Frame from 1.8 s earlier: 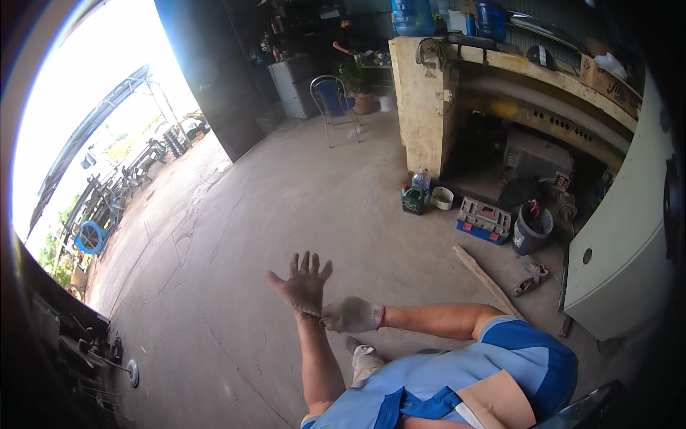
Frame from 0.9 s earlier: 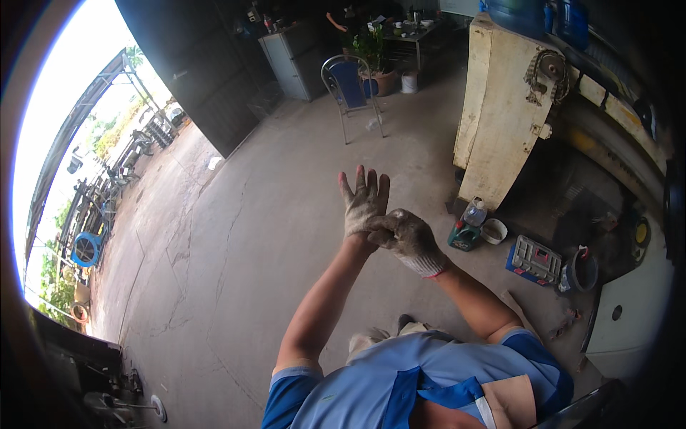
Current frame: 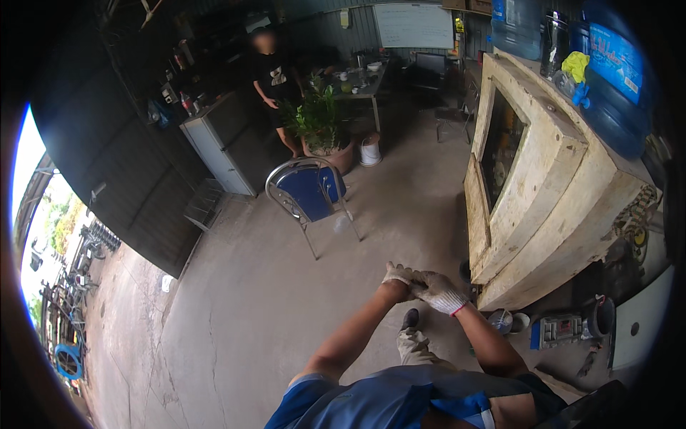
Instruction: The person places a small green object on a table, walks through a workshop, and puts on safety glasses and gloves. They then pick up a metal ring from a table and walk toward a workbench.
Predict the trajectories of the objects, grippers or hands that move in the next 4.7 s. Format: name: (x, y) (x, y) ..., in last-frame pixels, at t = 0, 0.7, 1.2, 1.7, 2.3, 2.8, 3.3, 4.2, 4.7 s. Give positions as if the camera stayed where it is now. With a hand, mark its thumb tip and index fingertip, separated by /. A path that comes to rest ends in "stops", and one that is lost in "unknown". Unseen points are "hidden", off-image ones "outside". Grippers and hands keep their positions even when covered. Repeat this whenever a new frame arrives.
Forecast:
left hand: (420, 295)/(419, 280) (408, 178)/(408, 170) (419, 150)/(418, 149) (417, 108)/(416, 107) (401, 74)/(401, 78) (375, 83)/(369, 87) (379, 83)/(372, 89) (370, 89)/(377, 93) (368, 91)/(379, 87)
right hand: (409, 288)/(412, 279) (385, 156)/(391, 148) (401, 130)/(402, 132) (410, 93)/(411, 95) (391, 76)/(393, 79) (383, 81)/(385, 81) (376, 83)/(373, 82) (371, 83)/(367, 82) (365, 84)/(367, 87)

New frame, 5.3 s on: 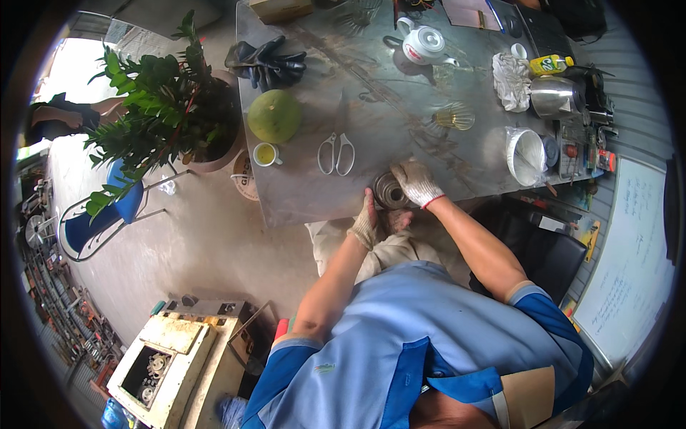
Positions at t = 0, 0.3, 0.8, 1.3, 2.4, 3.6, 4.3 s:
large round metal bearing: (390, 191) (377, 211) (382, 208) (362, 227) (139, 320) (99, 324) (97, 332)
small metal ring: (394, 194) (381, 216) (385, 213) (363, 231) (134, 327) (95, 327) (94, 334)
left hand: (361, 186)/(404, 199) (354, 210)/(393, 221) (351, 206)/(375, 202) (346, 228)/(359, 222) (137, 334)/(137, 320) (99, 331)/(98, 326) (97, 337)/(97, 334)
right hand: (393, 167)/(399, 170) (380, 192)/(382, 194) (381, 187)/(382, 188) (362, 209)/(364, 204) (119, 280)/(130, 274) (86, 262)/(89, 257) (99, 270)/(102, 265)

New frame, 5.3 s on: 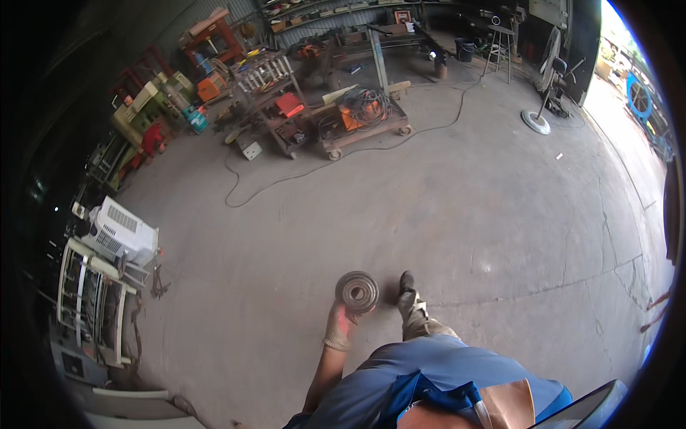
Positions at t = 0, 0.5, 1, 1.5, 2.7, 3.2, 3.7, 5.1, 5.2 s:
large round metal bearing: (357, 292) (339, 177) (326, 121) (309, 101) (276, 119) (276, 119) hidden hidden hidden
small metal ring: (357, 293) (339, 185) (330, 129) (309, 106) hidden hidden hidden hidden hidden
left hand: (343, 298)/(355, 289) (326, 186)/(335, 182) (317, 128)/(326, 129) (303, 108)/(307, 107) (283, 145)/(287, 155) (276, 188)/(282, 198) (277, 217)/(279, 221) unknown
right hand: (478, 347)/(479, 353) (443, 168)/(443, 178) (415, 217)/(417, 227) (422, 136)/(420, 142) (380, 116)/(379, 120) (378, 116)/(379, 121) (365, 145)/(368, 148) (195, 237)/(202, 235) (198, 222)/(204, 222)

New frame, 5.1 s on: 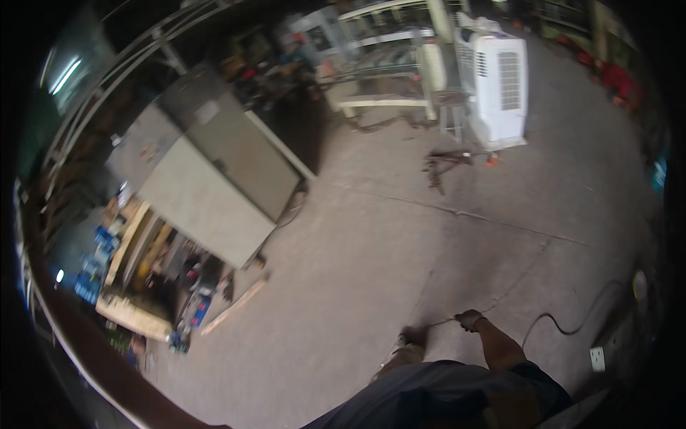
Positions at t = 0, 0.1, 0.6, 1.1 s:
left hand: (59, 184)/(47, 176) (88, 172)/(77, 165) (352, 263)/(349, 274) (346, 243)/(342, 251)
right hand: (458, 316)/(462, 325) (492, 311)/(490, 321) (485, 305)/(483, 313) (472, 200)/(473, 211)

